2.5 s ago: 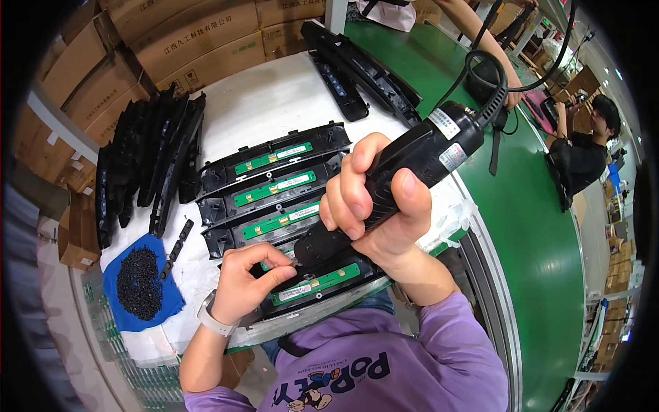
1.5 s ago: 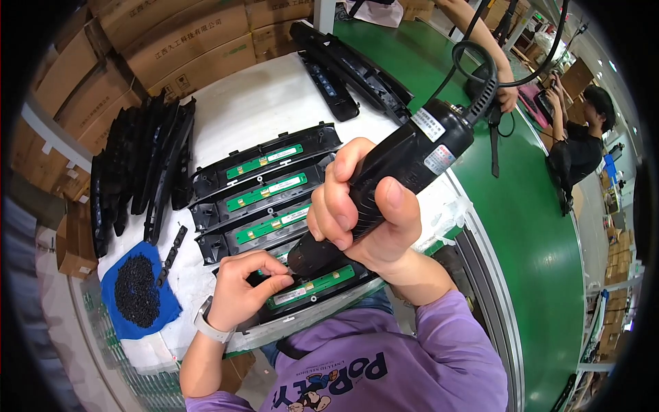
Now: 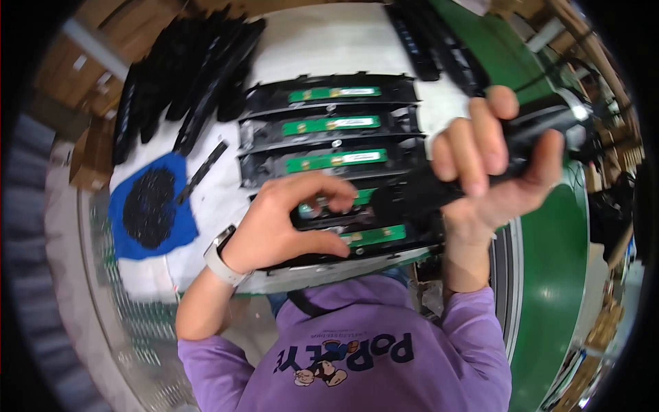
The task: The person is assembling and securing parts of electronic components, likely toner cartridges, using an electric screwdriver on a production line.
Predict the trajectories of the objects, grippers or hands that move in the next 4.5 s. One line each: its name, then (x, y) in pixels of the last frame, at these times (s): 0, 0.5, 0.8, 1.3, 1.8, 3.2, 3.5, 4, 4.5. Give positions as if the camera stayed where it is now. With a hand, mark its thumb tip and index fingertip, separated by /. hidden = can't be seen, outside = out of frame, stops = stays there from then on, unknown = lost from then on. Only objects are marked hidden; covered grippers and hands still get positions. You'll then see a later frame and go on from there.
black electric screwdriver: (484, 160) (404, 177) (388, 180) (379, 203) (432, 177) (337, 182) (314, 182) (305, 150) (414, 189)
left hand: (344, 240)/(343, 202) (150, 225)/(134, 218) (149, 218)/(143, 219) (144, 195)/(146, 198) (287, 196)/(300, 202) (253, 210)/(260, 206) (260, 215)/(270, 213) (269, 225)/(271, 215) (285, 235)/(291, 219)
right hand: (563, 139)/(508, 96) (430, 202)/(373, 140) (373, 203)/(363, 144) (320, 266)/(333, 201) (568, 172)/(506, 105) (336, 188)/(306, 134) (272, 205)/(280, 153) (244, 189)/(264, 162) (555, 165)/(468, 94)

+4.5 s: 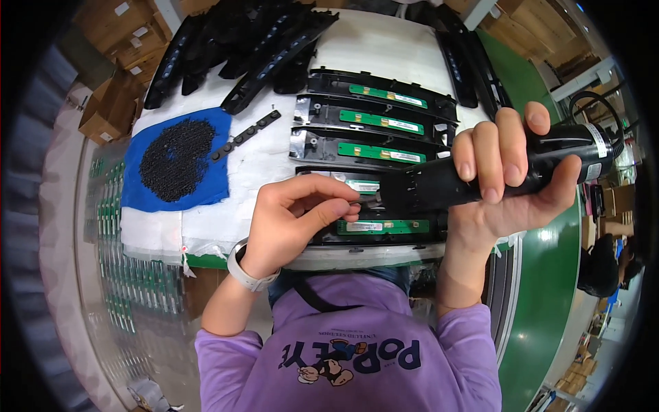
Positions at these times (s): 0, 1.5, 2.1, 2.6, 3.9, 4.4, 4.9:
black electric screwdriver: (494, 173) (506, 198) (503, 202) (494, 223) (502, 200) (489, 193) (481, 199)
left hand: (342, 205)/(351, 192) (368, 254)/(382, 225) (370, 252)/(378, 224) (369, 248)/(376, 224) (240, 145)/(249, 146) (334, 196)/(342, 191) (337, 204)/(341, 194)
right hand: (581, 172)/(543, 117) (524, 220)/(486, 173) (511, 232)/(479, 175) (443, 269)/(447, 215) (564, 231)/(527, 169) (574, 243)/(554, 169) (564, 251)/(545, 177)

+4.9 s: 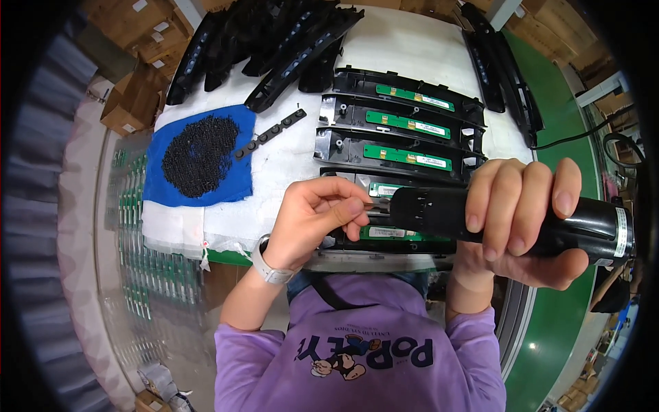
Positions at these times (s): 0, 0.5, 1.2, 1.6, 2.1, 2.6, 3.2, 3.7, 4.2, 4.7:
black electric screwdriver: (505, 218) (497, 263) (468, 285) (494, 226) (475, 216) (482, 207) (451, 260) (418, 251) (394, 263) (484, 220)
left hand: (360, 208)/(364, 198) (357, 217)/(365, 201) (351, 202)/(364, 201) (356, 225)/(364, 217) (356, 233)/(364, 223) (334, 202)/(318, 157) (190, 148)/(183, 150) (190, 135)/(183, 139) (190, 135)/(189, 132) (342, 224)/(344, 212)
right hand: (580, 280)/(570, 202) (495, 338)/(485, 263) (418, 332)/(430, 283) (585, 269)/(568, 197) (572, 242)/(544, 183) (602, 206)/(560, 150) (485, 356)/(483, 260) (445, 335)/(412, 247) (375, 345)/(365, 263) (582, 262)/(567, 200)

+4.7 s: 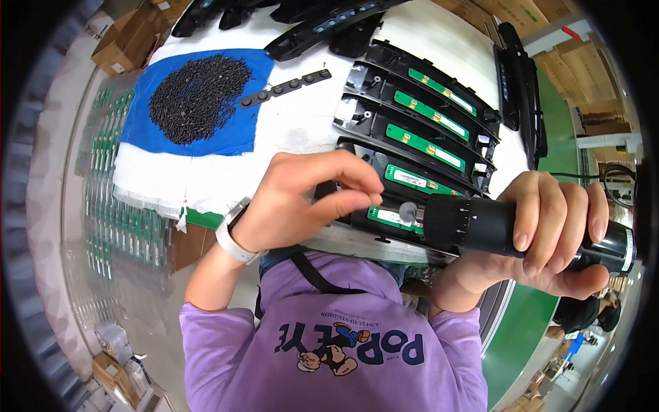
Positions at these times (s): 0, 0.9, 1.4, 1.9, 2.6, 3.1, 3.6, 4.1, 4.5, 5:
black electric screwdriver: (525, 233) (522, 237) (534, 288) (533, 281) (557, 283) (521, 180) (522, 207) stops
batch of black housings with green circuit boards: (420, 146) (420, 146) (420, 146) (420, 146) (420, 146) (420, 146) (423, 151) (440, 175) (457, 196) (546, 317)
left hand: (362, 203)/(370, 191) (384, 203)/(387, 192) (374, 190)/(380, 184) (374, 198)/(381, 191) (295, 120)/(295, 113) (311, 311)/(338, 271) (416, 259)/(426, 246) (415, 243)/(411, 218) (418, 261)/(404, 193) (512, 333)/(535, 292)
right hand: (596, 286)/(593, 234) (590, 268)/(576, 219) (541, 335)/(554, 276) (540, 312)/(546, 264) (559, 298)/(561, 261) (518, 180)/(538, 167) (458, 110)/(461, 100) (470, 217)/(458, 137) (436, 260)/(481, 180) (518, 337)/(533, 335)

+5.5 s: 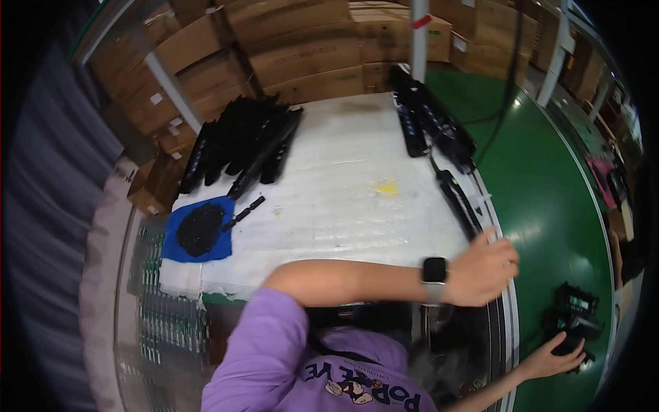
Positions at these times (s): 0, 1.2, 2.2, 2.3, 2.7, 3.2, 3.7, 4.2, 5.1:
black housing with buttons: hidden (297, 152) (338, 270) stops
black housing with buttons: hidden hidden (337, 223) (333, 227) (333, 238) stops
black housing with empty button holes: hidden (309, 149) (309, 149) (309, 149) (309, 149) (291, 141) (303, 143) (316, 137) (327, 137)
left hand: (500, 284)/(510, 276) (264, 188)/(260, 180) (294, 285)/(294, 262) (295, 286)/(294, 266) (306, 276)/(302, 246) (287, 174)/(277, 170) (287, 180)/(280, 183) (284, 187)/(277, 188) (276, 183)/(272, 186)
right hand: (571, 332)/(585, 339) (367, 213)/(363, 205) (366, 232)/(352, 207) (362, 235)/(350, 212) (355, 257)/(352, 241) (312, 201)/(295, 181) (327, 185)/(321, 166) (339, 171)/(337, 151) (360, 156)/(365, 146)

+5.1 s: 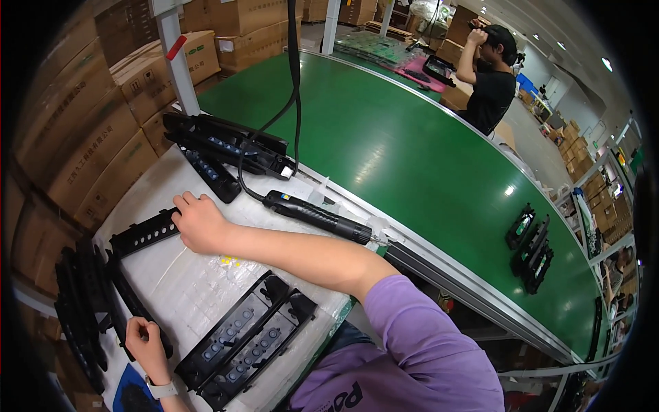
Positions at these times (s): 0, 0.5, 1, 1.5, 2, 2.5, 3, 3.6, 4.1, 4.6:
black housing with buttons: (134, 299) (135, 297) (148, 270) (176, 281) (219, 295) (219, 312) stops
black housing with empty button holes: (149, 231) (154, 225) (161, 206) (164, 204) (177, 225) (189, 285) (200, 295) (197, 298) (193, 299) (167, 326)
black rubber button strip: (150, 373) (150, 373) (150, 373) (150, 373) (150, 373) (150, 373) (150, 373) (150, 354) (147, 341) (144, 320)
left hand: (146, 324)/(145, 329) (154, 316)/(153, 331) (157, 319)/(152, 325) (161, 338)/(154, 335) (191, 348)/(184, 341) (206, 360)/(195, 353) (120, 340)/(118, 343) (158, 358)/(149, 356) (147, 354)/(143, 356) (147, 322)/(142, 318)
right hand: (187, 235)/(184, 221) (188, 233)/(185, 219) (184, 219)/(185, 199) (195, 214)/(187, 191) (224, 210)/(199, 193) (227, 254)/(193, 244) (234, 262)/(204, 255) (225, 260)/(204, 259) (209, 253)/(193, 246) (168, 321)/(163, 314)

